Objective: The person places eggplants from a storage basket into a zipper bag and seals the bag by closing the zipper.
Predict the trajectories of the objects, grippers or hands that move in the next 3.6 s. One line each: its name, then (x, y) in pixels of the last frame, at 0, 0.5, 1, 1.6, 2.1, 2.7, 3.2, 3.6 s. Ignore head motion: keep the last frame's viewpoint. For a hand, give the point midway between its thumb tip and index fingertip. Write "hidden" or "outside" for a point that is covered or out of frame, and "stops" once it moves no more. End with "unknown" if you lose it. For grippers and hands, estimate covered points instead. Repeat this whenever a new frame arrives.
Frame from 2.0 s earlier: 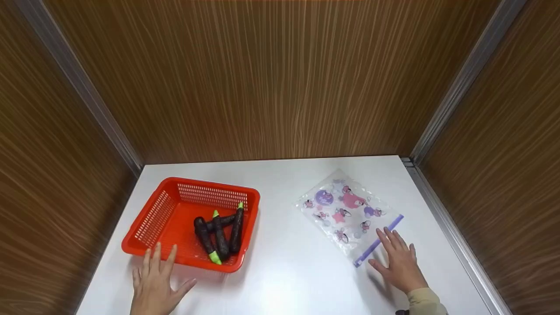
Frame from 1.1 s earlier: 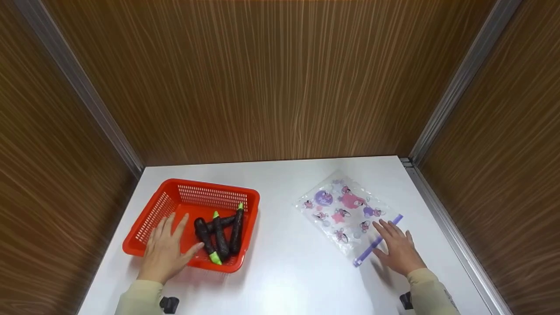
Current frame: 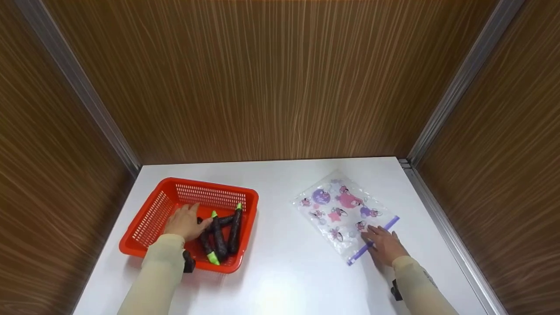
clear cartoon-print zipper bag: (344, 214) (347, 215) (351, 211) (359, 213) stops
dark eggplant with green stem: (205, 241) (208, 261) (208, 261) (206, 259) (203, 255) (197, 268) (198, 268) (204, 264)
left hand: (210, 209) (209, 235) (209, 234) (209, 235) (204, 229) (196, 241) (198, 242) (202, 245)
right hand: (370, 238) (371, 239) (372, 239) (368, 243) (369, 242) (373, 239) (385, 234) (380, 240)

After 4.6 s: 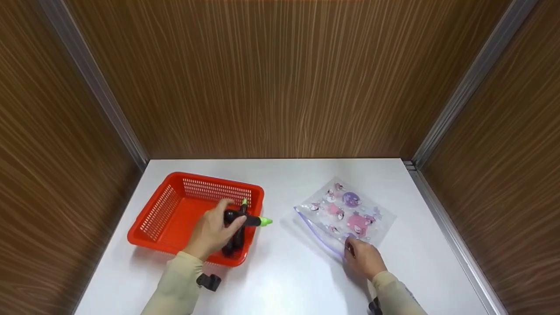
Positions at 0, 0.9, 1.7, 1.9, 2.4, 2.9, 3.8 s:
clear cartoon-print zipper bag: (346, 218) (337, 223) (332, 226) (332, 226) (327, 225) (322, 228) (319, 225)
dark eggplant with green stem: (246, 220) (286, 235) (295, 241) (297, 240) (296, 240) (294, 243) (299, 245)
left hand: (245, 211) (283, 229) (287, 234) (290, 234) (289, 236) (289, 240) (292, 242)

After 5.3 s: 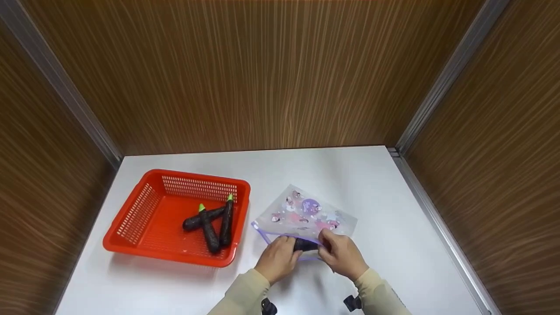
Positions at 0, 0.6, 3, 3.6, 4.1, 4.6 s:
clear cartoon-print zipper bag: (306, 221) (306, 223) (301, 232) (302, 233) (303, 229) (306, 225)
dark eggplant with green stem: (305, 245) (305, 240) hidden hidden (290, 213) (290, 213)

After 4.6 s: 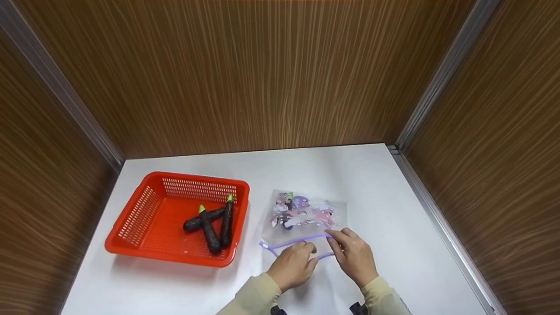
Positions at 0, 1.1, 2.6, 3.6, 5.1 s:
left hand: (320, 253) (308, 235) (213, 201) (215, 213) (212, 212)

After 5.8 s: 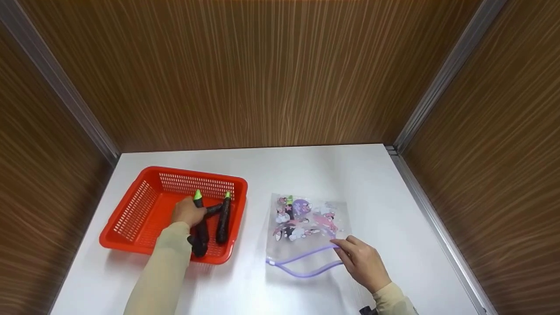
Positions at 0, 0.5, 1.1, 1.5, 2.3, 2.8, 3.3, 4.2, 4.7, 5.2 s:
dark eggplant with green stem: (201, 219) (202, 217) (203, 215) (202, 214) (205, 210) (214, 209) (232, 211) (265, 234) (272, 244) (279, 249)
left hand: (206, 205) (207, 203) (205, 197) (203, 197) (209, 199) (219, 202) (237, 206) (265, 232) (271, 242) (277, 249)
right hand: (338, 243) (338, 243) (337, 244) (338, 243) (341, 237) (339, 236) (339, 236) (334, 233) (330, 231) (327, 231)

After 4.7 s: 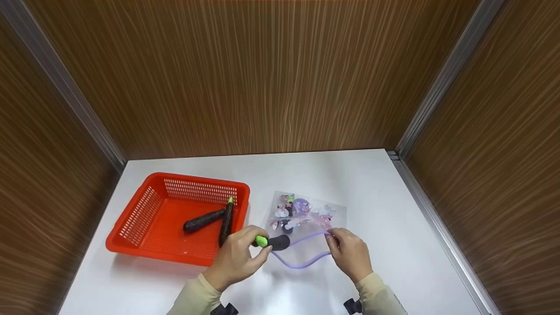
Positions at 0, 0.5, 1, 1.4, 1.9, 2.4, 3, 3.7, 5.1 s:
dark eggplant with green stem: (274, 242) (282, 248) (287, 247) (287, 246) (293, 253) (295, 257) (296, 258) (299, 248) (298, 235)
left hand: (273, 241) (279, 249) (283, 251) (285, 253) (290, 259) (294, 260) (303, 264) (307, 255) (304, 244)
right hand: (332, 232) (329, 231) (328, 232) (327, 232) (325, 230) (323, 231) (322, 232) (320, 234) (319, 238)

